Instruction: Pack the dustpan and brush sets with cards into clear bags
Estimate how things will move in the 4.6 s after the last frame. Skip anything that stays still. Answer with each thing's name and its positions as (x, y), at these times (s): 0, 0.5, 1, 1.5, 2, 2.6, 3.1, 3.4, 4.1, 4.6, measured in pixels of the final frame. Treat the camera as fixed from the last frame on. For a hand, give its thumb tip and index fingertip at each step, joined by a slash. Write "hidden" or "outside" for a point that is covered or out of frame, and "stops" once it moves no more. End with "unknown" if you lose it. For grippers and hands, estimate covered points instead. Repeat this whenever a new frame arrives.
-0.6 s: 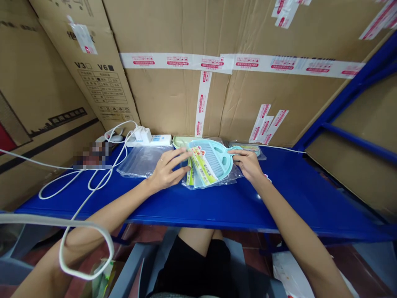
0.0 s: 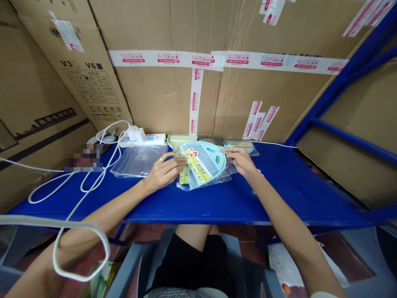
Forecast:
light blue dustpan: (203, 162) (202, 164) (204, 179) (205, 185) stops
light blue hand brush: (210, 160) (209, 161) (208, 175) (209, 180) stops
clear plastic bag: (198, 166) (197, 167) (197, 187) (201, 190) stops
yellow-green label card: (197, 166) (194, 165) (163, 147) (186, 158) (197, 165) (196, 163) (194, 160) (194, 160) (194, 155) (195, 162)
yellow-green label card: (184, 175) (182, 172) (162, 151) (184, 166) (194, 171) (194, 168) (195, 166) (195, 165) (194, 174) (195, 169)
left hand: (180, 170)/(184, 173) (179, 164)/(186, 161) (162, 151)/(158, 154) (178, 164)/(178, 165) (188, 171)/(187, 169) (187, 171)/(189, 157) (188, 171)/(187, 152) (187, 168)/(185, 150) (185, 162)/(183, 153) (188, 167)/(187, 154)
right hand: (223, 157)/(222, 153) (223, 158)/(221, 153) (224, 165)/(220, 160) (229, 154)/(223, 152) (205, 166)/(198, 162) (207, 161)/(203, 159) (211, 155)/(209, 158) (211, 155)/(211, 157) (206, 163)/(206, 145) (200, 175)/(195, 159)

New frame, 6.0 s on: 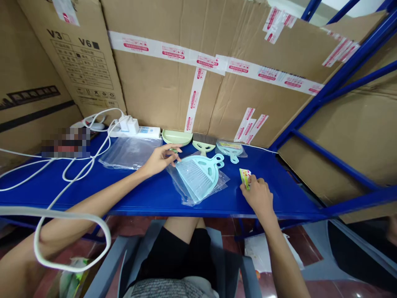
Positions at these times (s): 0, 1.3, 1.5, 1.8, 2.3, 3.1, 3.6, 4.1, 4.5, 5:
light blue dustpan: (198, 177) (197, 174) (197, 175) (194, 177) (200, 162) (196, 152) (194, 153) (195, 170) (197, 175) (194, 174)
light blue hand brush: (203, 173) (198, 170) (199, 170) (198, 171) (201, 156) (195, 150) (196, 151) (198, 165) (200, 170) (196, 168)
clear plastic bag: (195, 182) (193, 179) (194, 180) (191, 180) (198, 165) (196, 151) (196, 147) (244, 70) (208, 89) (200, 123)
left hand: (181, 154)/(183, 147) (182, 162)/(185, 158) (182, 162)/(185, 158) (180, 162)/(183, 158) (184, 162)/(184, 153) (184, 158)/(184, 152) (182, 156)/(181, 140) (187, 167)/(189, 158) (188, 169)/(190, 160) (176, 144)/(184, 144)
right hand: (245, 182)/(249, 180) (219, 168)/(224, 176) (214, 168)/(219, 174) (210, 172)/(216, 182) (214, 148)/(223, 158) (208, 139)/(207, 145) (213, 133)/(212, 139) (292, 77)/(295, 72) (246, 88)/(247, 87) (214, 102)/(216, 103)

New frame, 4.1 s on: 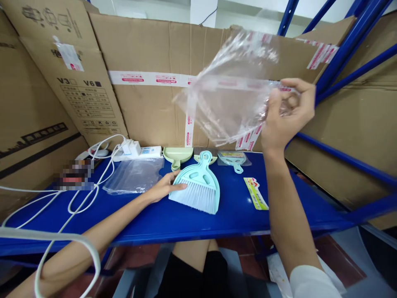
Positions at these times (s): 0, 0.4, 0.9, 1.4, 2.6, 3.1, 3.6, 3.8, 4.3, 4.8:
clear plastic bag: (228, 89) (197, 108) (192, 140) (169, 144) (135, 170) (134, 173) (133, 175) (132, 175) (138, 168) (136, 172)
left hand: (188, 186)/(190, 175) (190, 186)/(192, 176) (175, 163)/(184, 161) (160, 155)/(151, 148) unknown
right hand: (274, 90)/(276, 85) (234, 103)/(235, 101) (207, 118)/(209, 119) (189, 132)/(192, 131) (158, 176)/(152, 166) (140, 199)/(143, 175) (130, 188)/(133, 171) (130, 185)/(135, 169) (136, 193)/(138, 178) (151, 164)/(150, 158)

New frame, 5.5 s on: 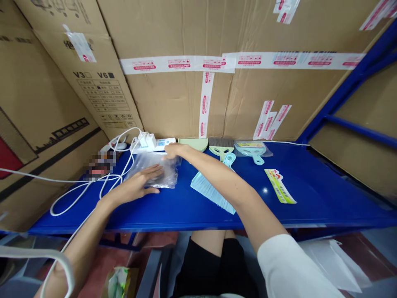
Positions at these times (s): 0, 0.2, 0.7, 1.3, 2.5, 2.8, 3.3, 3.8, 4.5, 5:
left hand: (161, 188)/(166, 172) (158, 190)/(164, 174) (145, 185)/(149, 166) (146, 185)/(148, 173) (153, 168)/(153, 159) (154, 167)/(152, 158) (167, 184)/(179, 168) (167, 185)/(182, 173) (172, 153)/(161, 145) (157, 149)/(140, 147)
right hand: (164, 160)/(168, 154) (163, 162)/(168, 155) (150, 172)/(160, 160) (166, 187)/(166, 179) (151, 177)/(155, 160) (151, 167)/(154, 153) (221, 176)/(218, 171) (213, 172)/(212, 168) (217, 172)/(215, 176) (219, 171)/(217, 175)

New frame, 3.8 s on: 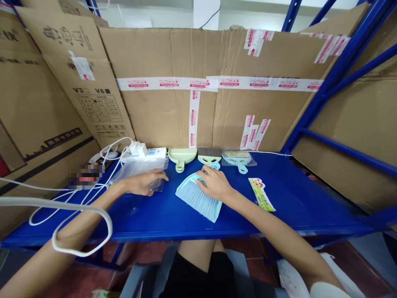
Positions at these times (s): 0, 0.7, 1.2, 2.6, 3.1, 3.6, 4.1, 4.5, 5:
light blue dustpan: (200, 194) (200, 194) (200, 194) (172, 151) (178, 157) (187, 163) (206, 187) (201, 190) (194, 197)
light blue hand brush: (202, 190) (202, 190) (202, 190) (207, 183) (201, 189) (217, 169) (202, 181) (221, 174) (225, 172)
left hand: (153, 193)/(169, 181) (162, 161)/(151, 154) (146, 157)/(130, 155) (153, 150)/(154, 160) (158, 153)/(162, 159) (169, 157)/(172, 155) (194, 177)/(196, 170) (189, 176)/(192, 174) (186, 174)/(190, 174)
right hand: (197, 180)/(198, 176) (201, 180)/(200, 184) (203, 179)/(201, 183) (211, 172)/(207, 170) (196, 189)/(200, 186) (222, 164)/(218, 164) (200, 179)/(200, 179) (230, 164)/(221, 172) (229, 161)/(224, 168)

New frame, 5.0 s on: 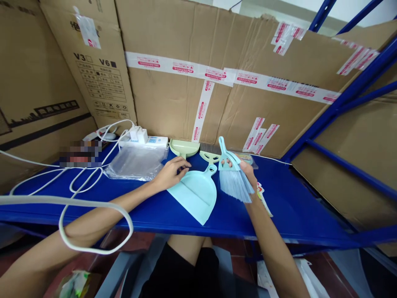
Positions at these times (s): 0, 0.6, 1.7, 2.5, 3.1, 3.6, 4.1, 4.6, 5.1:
light blue dustpan: (195, 193) (196, 199) (196, 199) (196, 199) (192, 193) (184, 196) (184, 196) (187, 195) (191, 188)
light blue hand brush: (233, 172) (203, 194) (200, 160) (215, 146) (210, 150) (211, 151) (211, 151) (209, 153) (212, 159)
left hand: (188, 168)/(192, 168) (199, 185)/(201, 175) (170, 155)/(167, 162) (182, 162)/(188, 157) (183, 174)/(188, 174) (176, 176)/(181, 174) (177, 176)/(182, 174) (178, 175)/(184, 172) (185, 165)/(186, 161)
right hand: (238, 161)/(229, 167) (204, 204)/(203, 195) (170, 164)/(168, 161) (216, 153)/(221, 155) (206, 165)/(214, 165) (207, 174)/(212, 169) (209, 176)/(213, 170) (210, 160)/(213, 162) (197, 173)/(191, 164)

